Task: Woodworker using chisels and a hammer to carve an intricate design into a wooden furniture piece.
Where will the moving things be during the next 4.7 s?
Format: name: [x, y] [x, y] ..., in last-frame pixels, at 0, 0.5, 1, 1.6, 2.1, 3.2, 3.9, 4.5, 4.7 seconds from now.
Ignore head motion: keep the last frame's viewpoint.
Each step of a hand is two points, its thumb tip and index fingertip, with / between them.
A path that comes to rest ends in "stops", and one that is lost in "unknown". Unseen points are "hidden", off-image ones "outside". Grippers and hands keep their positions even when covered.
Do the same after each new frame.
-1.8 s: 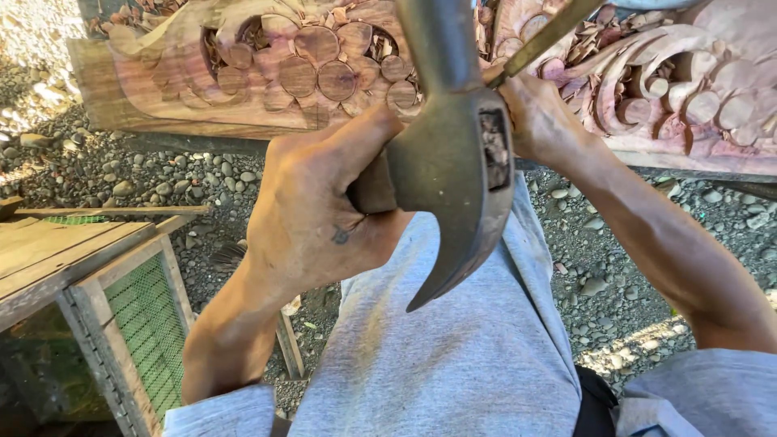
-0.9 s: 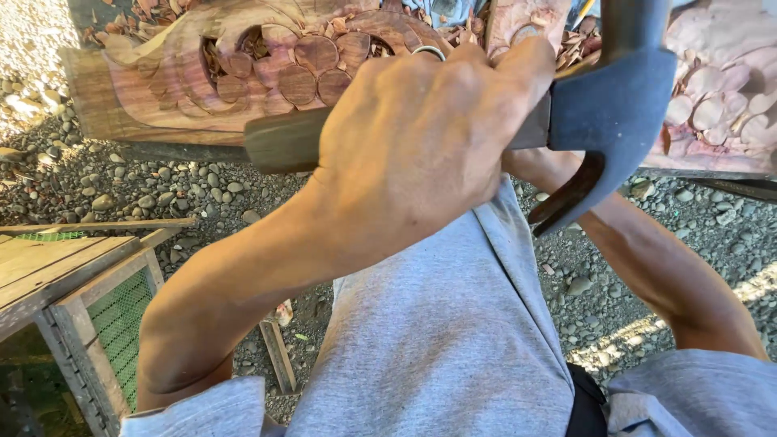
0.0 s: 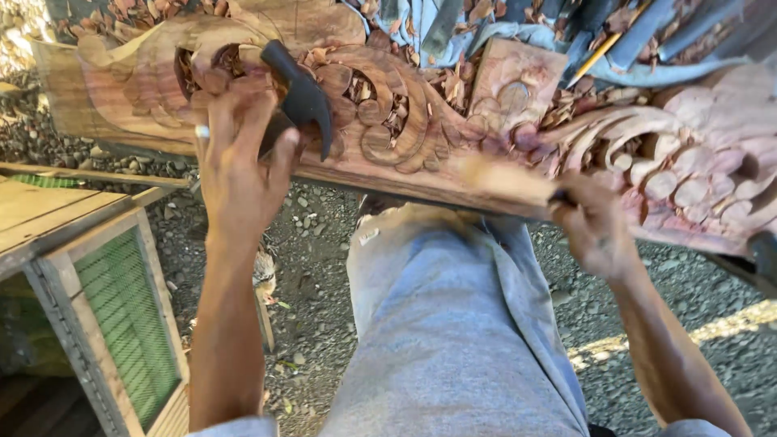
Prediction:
claw hammer: [282, 121] [235, 171] stops
chisel with light wooden handle: [522, 186] outside [462, 36] hidden hidden hidden hidden hidden hidden
flat chisel with dark wooden handle: hidden hidden hidden outside outside [404, 274] [391, 250] [389, 250] [395, 264]
left hand: [295, 130]/[268, 97] [393, 270]/[392, 250] [264, 230]/[326, 213] [353, 227]/[361, 219] [352, 223]/[354, 213] [414, 318]/[409, 289] [406, 273]/[407, 268] [413, 282]/[405, 265] [403, 285]/[403, 280]
right hand: [562, 204]/[547, 196] [512, 68]/[495, 49] [498, 151]/[491, 139] outside outside [382, 300]/[373, 279] [370, 258]/[373, 258] [396, 275]/[382, 261] [388, 286]/[390, 266]

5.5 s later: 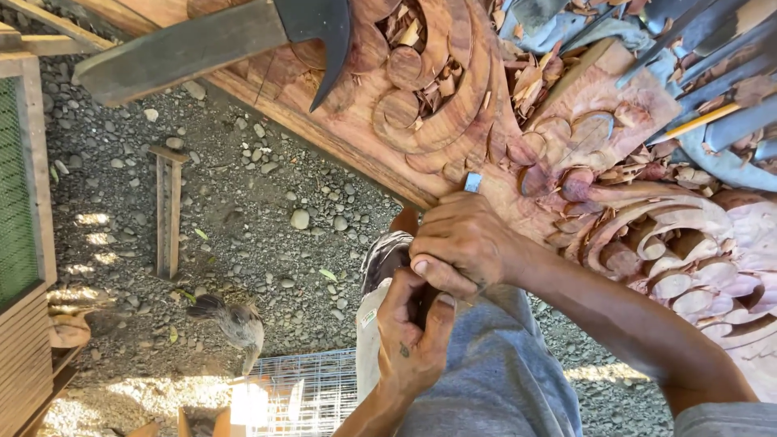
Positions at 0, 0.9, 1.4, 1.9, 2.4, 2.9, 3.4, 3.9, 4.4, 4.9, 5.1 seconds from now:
flat chisel with dark wooden handle: [439, 261] [453, 266] [451, 263] [449, 268] [452, 264] [453, 264] [450, 270] [455, 321] [308, 393] outside [654, 305]
left hand: [445, 297]/[442, 287] [454, 308]/[453, 297] [448, 301]/[447, 291] [450, 305]/[451, 294] [452, 306]/[450, 291] [448, 302]/[446, 297] [455, 311]/[448, 301] [464, 418]/[457, 325] outside/[339, 372] outside/[546, 350] [754, 404]/[660, 267]
right hand: [420, 262]/[434, 260] [430, 282]/[441, 271] [423, 275]/[445, 262] [427, 282]/[446, 271] [429, 279]/[454, 269] [429, 275]/[451, 266] [428, 282]/[451, 272] [448, 302]/[446, 287] [469, 177]/[476, 161] [492, 238]/[507, 209] [612, 240]/[632, 226]

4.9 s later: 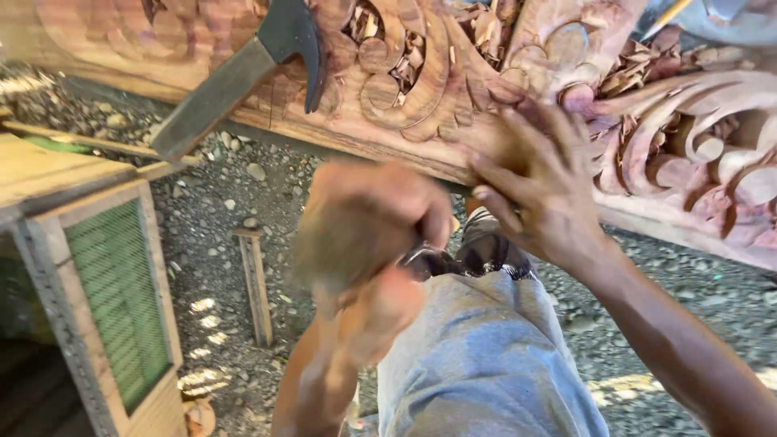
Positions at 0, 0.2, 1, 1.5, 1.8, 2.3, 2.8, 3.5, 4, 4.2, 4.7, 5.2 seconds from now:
flat chisel with dark wooden handle: [358, 237] [453, 123] [470, 150] [427, 91] [425, 99] [442, 136] [452, 136] [514, 205] [408, 281] [383, 269] [386, 249] [403, 246]
left hand: [402, 292]/[405, 194] [538, 160]/[500, 112] [523, 179]/[498, 127] [485, 75]/[440, 71] [454, 80]/[414, 76] [471, 130]/[434, 118] [463, 130]/[436, 119] [516, 208]/[480, 215] [437, 390]/[407, 311] [391, 301]/[383, 269] [382, 298]/[372, 268] [408, 283]/[406, 267]
right hand: [477, 193]/[479, 163] [588, 154]/[611, 136] [622, 140]/[662, 110] [595, 138]/[649, 106] [586, 151]/[633, 114] [578, 159]/[627, 122] [589, 154]/[639, 114] [604, 149]/[656, 115] [405, 326]/[359, 249] [388, 312]/[342, 274] [372, 281]/[344, 249] [372, 284]/[360, 249]

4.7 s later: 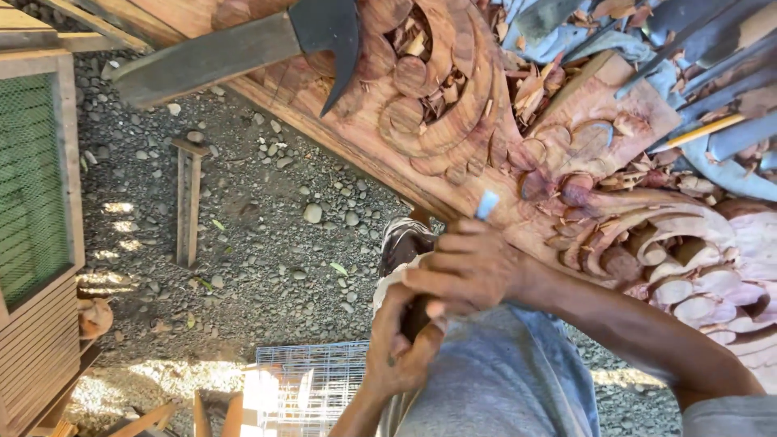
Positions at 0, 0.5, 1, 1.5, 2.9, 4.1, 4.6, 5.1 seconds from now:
flat chisel with dark wooden handle: [442, 277] [461, 279] [471, 263] [465, 265] [477, 252] [485, 248] [485, 248] [483, 257]
left hand: [428, 322]/[421, 290] [457, 314]/[452, 294] [466, 301]/[460, 297] [463, 299]/[458, 295] [468, 285]/[467, 279] [483, 278]/[465, 273] [486, 281]/[480, 278] [481, 278]/[476, 278]
right hand: [424, 306]/[398, 265] [438, 320]/[419, 273] [457, 279]/[458, 273] [451, 274]/[461, 267] [462, 258]/[464, 252] [461, 245]/[469, 248] [472, 257]/[481, 254] [472, 248]/[481, 250]

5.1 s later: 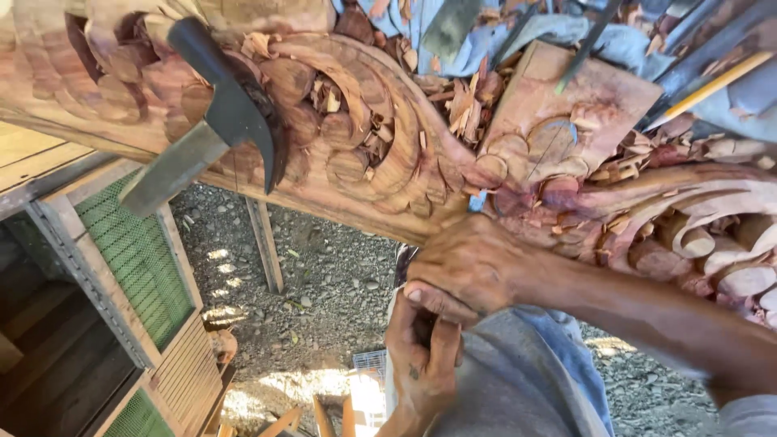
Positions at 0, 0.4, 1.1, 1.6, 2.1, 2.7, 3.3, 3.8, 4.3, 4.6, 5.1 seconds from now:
flat chisel with dark wooden handle: [443, 282] [451, 279] [454, 285] [457, 276] [432, 310] [416, 285] [418, 275] [422, 273] [426, 271] [433, 306] [432, 278]
left hand: [448, 301]/[446, 300] [458, 310]/[454, 305] [460, 312]/[464, 307] [467, 308]/[465, 298] [440, 354]/[437, 318] [418, 316]/[418, 315] [415, 312]/[414, 305] [421, 316]/[422, 311] [423, 302]/[416, 304] [431, 348]/[434, 331] [439, 312]/[435, 309]
right hand: [414, 281]/[435, 276] [422, 290]/[446, 283] [429, 288]/[451, 286] [430, 286]/[460, 283] [404, 344]/[412, 308] [389, 308]/[413, 288] [387, 297]/[408, 278] [391, 295]/[413, 279] [398, 288]/[411, 270] [417, 359]/[414, 310] [406, 307]/[438, 290]

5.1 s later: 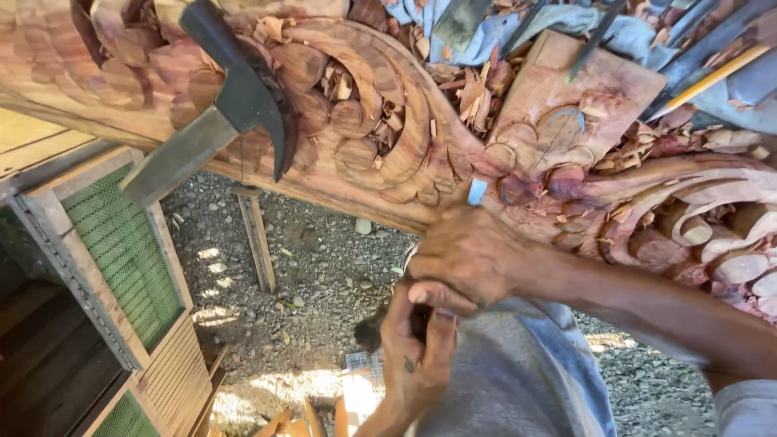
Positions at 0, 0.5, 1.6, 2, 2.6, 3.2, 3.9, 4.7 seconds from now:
flat chisel with dark wooden handle: [442, 273] [440, 268] [435, 259] [438, 254] [442, 270] [436, 286] [447, 278] [556, 322]
left hand: [449, 306]/[444, 304] [445, 301]/[441, 302] [438, 300]/[441, 292] [437, 295]/[436, 284] [439, 299]/[438, 293] [440, 325]/[440, 317] [452, 307]/[453, 306] [484, 269]/[483, 237]
right hand: [418, 299]/[447, 285] [413, 287]/[444, 278] [408, 275]/[433, 267] [414, 264]/[434, 261] [415, 275]/[441, 270] [418, 322]/[432, 291] [424, 285]/[451, 285] [536, 321]/[542, 294]

